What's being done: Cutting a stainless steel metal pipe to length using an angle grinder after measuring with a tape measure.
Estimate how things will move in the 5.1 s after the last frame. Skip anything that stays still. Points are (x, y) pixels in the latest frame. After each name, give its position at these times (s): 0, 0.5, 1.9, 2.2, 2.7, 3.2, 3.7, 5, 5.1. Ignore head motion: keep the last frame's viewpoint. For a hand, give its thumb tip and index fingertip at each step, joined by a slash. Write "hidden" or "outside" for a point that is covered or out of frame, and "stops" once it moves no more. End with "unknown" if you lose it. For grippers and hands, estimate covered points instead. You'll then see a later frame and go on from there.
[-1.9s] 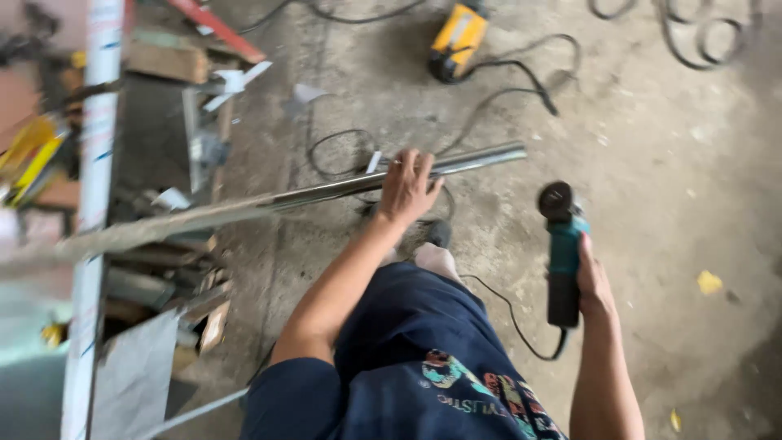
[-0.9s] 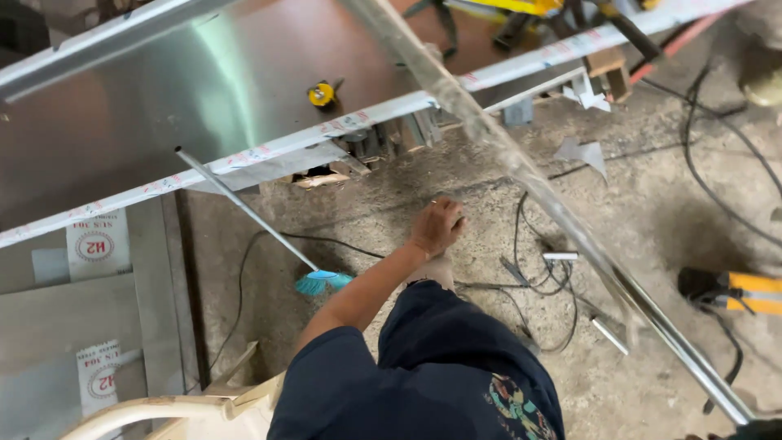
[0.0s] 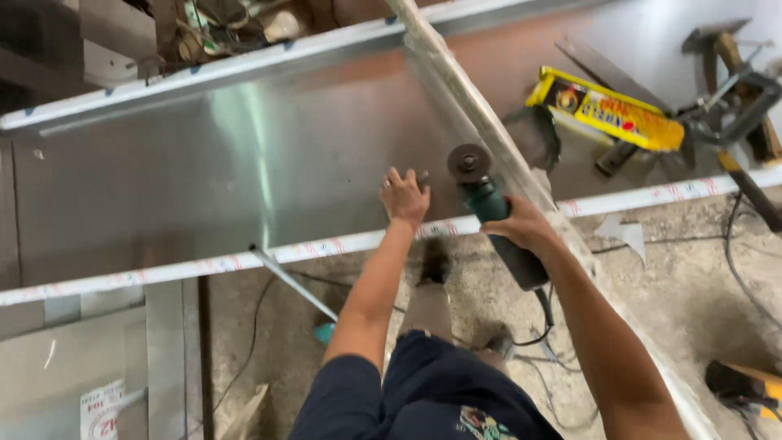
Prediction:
long stainless steel pipe: (538, 196) (538, 196) (538, 196) (538, 196) (538, 196) (538, 196) (538, 196) (628, 302) (626, 300)
teal angle grinder: (494, 214) (392, 111) outside stops
yellow tape measure: hidden hidden (587, 392) (594, 411) outside outside (651, 382) (690, 394) (692, 392)
small grey marker: (423, 176) (381, 181) (627, 394) hidden hidden hidden outside outside outside
left hand: (425, 189)/(410, 175) (384, 191)/(375, 194) (594, 383)/(586, 371) (603, 404)/(590, 387) outside/(601, 420) outside/(600, 434) (639, 381)/(627, 365) (673, 387)/(668, 362) (673, 385)/(667, 360)
right hand: (482, 232)/(490, 210) (420, 176)/(428, 162) (597, 385)/(578, 372) (610, 413)/(591, 400) (585, 425)/(576, 411) outside outside outside/(672, 438) outside/(677, 433)

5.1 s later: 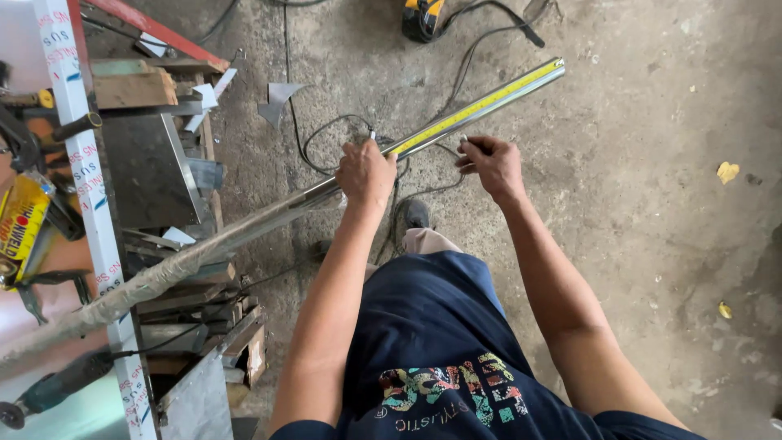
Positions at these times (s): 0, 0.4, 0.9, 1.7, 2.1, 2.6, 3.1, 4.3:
small grey marker: (466, 142) (458, 137) (483, 132) (477, 120) stops
right hand: (467, 146)/(463, 142) (457, 140)/(456, 137) (473, 130)/(475, 131) (482, 123)/(478, 116) (475, 128)/(475, 121) (471, 121)/(474, 115) (470, 119)/(474, 112) (474, 125)/(477, 122)

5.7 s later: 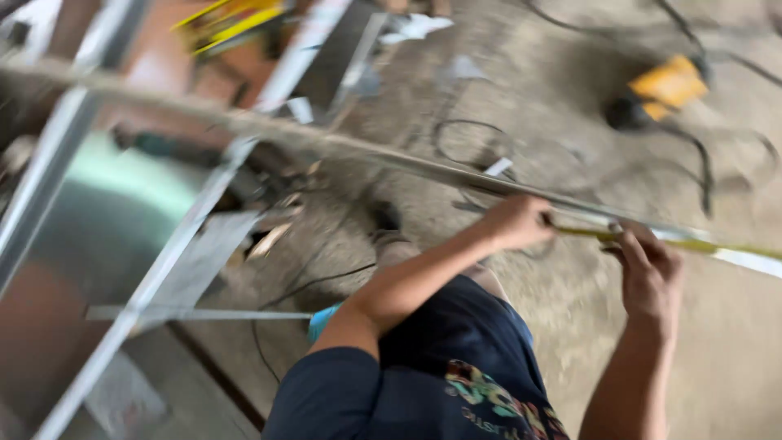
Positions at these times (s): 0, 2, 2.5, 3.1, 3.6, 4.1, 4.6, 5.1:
long stainless steel pipe: (354, 149) (354, 149) (354, 149) (354, 149) (419, 223) stops
teal angle grinder: (183, 152) hidden (759, 361) (769, 430) (685, 392) (681, 380) stops
yellow tape measure: (546, 225) hidden hidden hidden hidden (176, 276) stops
right hand: (627, 235)/(620, 227) (493, 283)/(494, 266) (742, 364)/(691, 313) (723, 409)/(679, 377) (625, 385)/(652, 381) (624, 375)/(650, 372) stops

